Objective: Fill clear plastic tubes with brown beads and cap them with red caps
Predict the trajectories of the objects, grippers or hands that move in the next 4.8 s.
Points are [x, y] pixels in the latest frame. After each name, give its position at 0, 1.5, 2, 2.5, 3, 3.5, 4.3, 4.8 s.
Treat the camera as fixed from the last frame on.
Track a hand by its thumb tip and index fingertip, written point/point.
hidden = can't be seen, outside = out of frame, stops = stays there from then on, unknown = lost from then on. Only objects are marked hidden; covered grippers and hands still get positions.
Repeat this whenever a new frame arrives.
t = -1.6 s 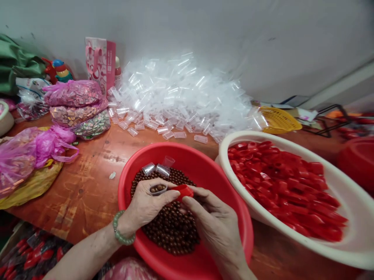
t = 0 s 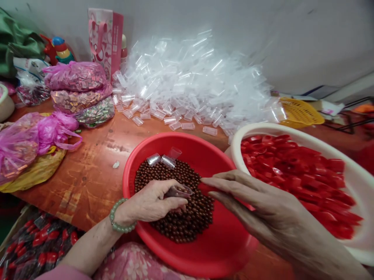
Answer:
clear plastic tube: [178, 193] [170, 193] [174, 197] [183, 221] [64, 249] hidden hidden hidden
red plastic cap: [206, 187] [178, 184] [178, 185] [183, 204] [73, 235] hidden hidden hidden
clear plastic tube: [138, 121] [138, 121] [138, 121] [138, 121] [138, 121] [138, 121] [139, 127] [139, 131]
clear plastic tube: [168, 162] [168, 162] [168, 162] [168, 162] [168, 162] [168, 162] [173, 191] [169, 190]
left hand: [188, 203]/[191, 201] [187, 201]/[179, 209] [186, 204]/[181, 216] [179, 196]/[186, 210] [66, 233]/[80, 248] [115, 174]/[117, 172] [137, 126]/[144, 121] [139, 133]/[139, 131]
right hand: [212, 193]/[195, 180] [170, 205]/[178, 180] [171, 201]/[175, 176] unknown

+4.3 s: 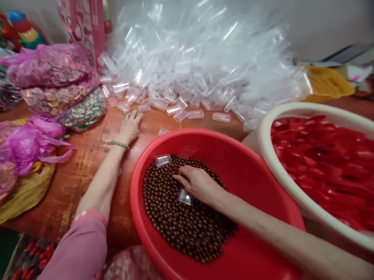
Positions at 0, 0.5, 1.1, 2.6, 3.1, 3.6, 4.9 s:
clear plastic tube: [136, 126] [137, 129] hidden [200, 206] [190, 206] [189, 220] [187, 214]
left hand: [134, 124]/[142, 116] [137, 132]/[137, 129] [170, 190]/[169, 193] [219, 224]/[222, 200] [230, 237]/[217, 206] [240, 266]/[217, 221] [211, 250]/[208, 231]
right hand: [175, 173]/[179, 182] [191, 196]/[178, 192] [210, 183]/[201, 186] [197, 228]/[178, 220] [187, 227]/[169, 221] [244, 260]/[233, 242] [201, 242]/[230, 232]

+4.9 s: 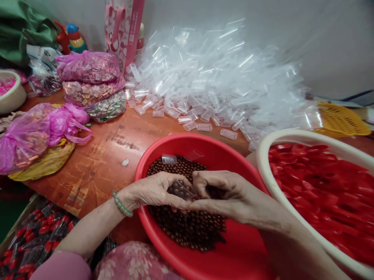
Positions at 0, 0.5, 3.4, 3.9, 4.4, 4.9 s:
clear plastic tube: [182, 191] [181, 194] [185, 205] [183, 198] [183, 201] [180, 201]
left hand: [195, 214]/[197, 202] [193, 217]/[197, 208] [207, 223]/[205, 208] [201, 206]/[199, 197] [206, 216]/[199, 205] [204, 219]/[201, 207]
right hand: [189, 203]/[213, 202] [184, 202]/[193, 199] outside [204, 202]/[200, 202] [211, 193]/[199, 189] [198, 204]/[180, 195]

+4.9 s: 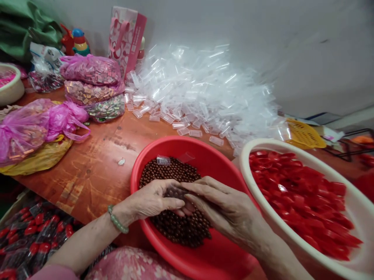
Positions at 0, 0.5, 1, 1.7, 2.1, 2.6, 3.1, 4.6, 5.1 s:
clear plastic tube: [175, 193] [173, 189] [170, 190] [165, 187] [166, 188] [166, 192] [168, 194] [172, 202] hidden
red plastic cap: hidden [223, 195] [191, 182] [184, 187] [192, 185] [172, 181] [172, 184] [173, 190] hidden
left hand: [196, 206]/[193, 200] [195, 194]/[186, 193] [189, 197]/[177, 185] [181, 190]/[177, 189] [187, 191]/[179, 190] [196, 199]/[183, 202] [198, 205]/[181, 205] [170, 174]/[183, 194] [141, 216]/[148, 208]
right hand: [191, 196]/[175, 187] [212, 163]/[200, 168] [202, 163]/[191, 161] [184, 193]/[169, 179] [187, 189]/[187, 181] [168, 183]/[171, 179] [175, 189]/[175, 189] [166, 205]/[169, 177] [170, 228]/[153, 206]

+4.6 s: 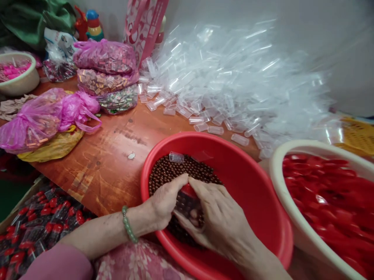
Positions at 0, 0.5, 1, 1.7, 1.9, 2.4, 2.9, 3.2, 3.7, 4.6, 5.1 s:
clear plastic tube: [186, 204] hidden hidden [123, 171] [121, 170] [115, 162] [109, 155] [105, 157] stops
red plastic cap: [188, 191] hidden hidden [122, 161] [121, 162] [111, 155] [112, 150] stops
clear plastic tube: [176, 158] [176, 158] [173, 157] [184, 158] [180, 170] [189, 166] [209, 171] stops
clear plastic tube: [203, 155] [203, 155] hidden hidden hidden hidden [183, 168] [169, 175] [201, 175] [225, 188] [225, 189]
left hand: [184, 173]/[197, 194] [150, 214]/[157, 206] [114, 160]/[106, 168] [117, 147]/[130, 164] [124, 151]/[127, 164] [118, 153]/[112, 157] [120, 151]/[111, 140] [143, 167]/[146, 158] [189, 185]/[187, 160] [208, 187]/[204, 185] [216, 196]/[215, 191]
right hand: [178, 205]/[184, 177] [183, 231]/[165, 206] [176, 159]/[173, 157] [181, 162]/[180, 159] [172, 172]/[173, 169] [192, 168]/[186, 165] [182, 181]/[177, 187] [164, 187]/[156, 175] [186, 185]/[180, 180] [294, 191]/[283, 185] unknown

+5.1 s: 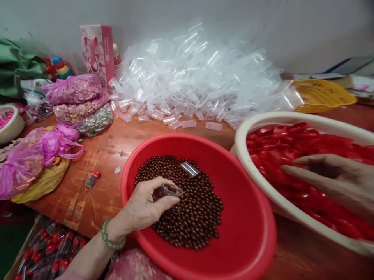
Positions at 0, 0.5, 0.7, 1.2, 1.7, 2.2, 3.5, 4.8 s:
clear plastic tube: [169, 192] [167, 195] [161, 197] [159, 195] [158, 194] [158, 194] [145, 188] [149, 193]
red plastic cap: hidden [225, 183] [183, 188] [192, 182] [189, 185] [196, 182] [160, 197] [176, 185]
left hand: [178, 198]/[179, 192] [179, 202]/[180, 197] [174, 201]/[177, 196] [166, 199]/[170, 194] [163, 198]/[167, 193] [163, 198]/[167, 194] [160, 189]/[157, 191] [164, 196]/[161, 194]

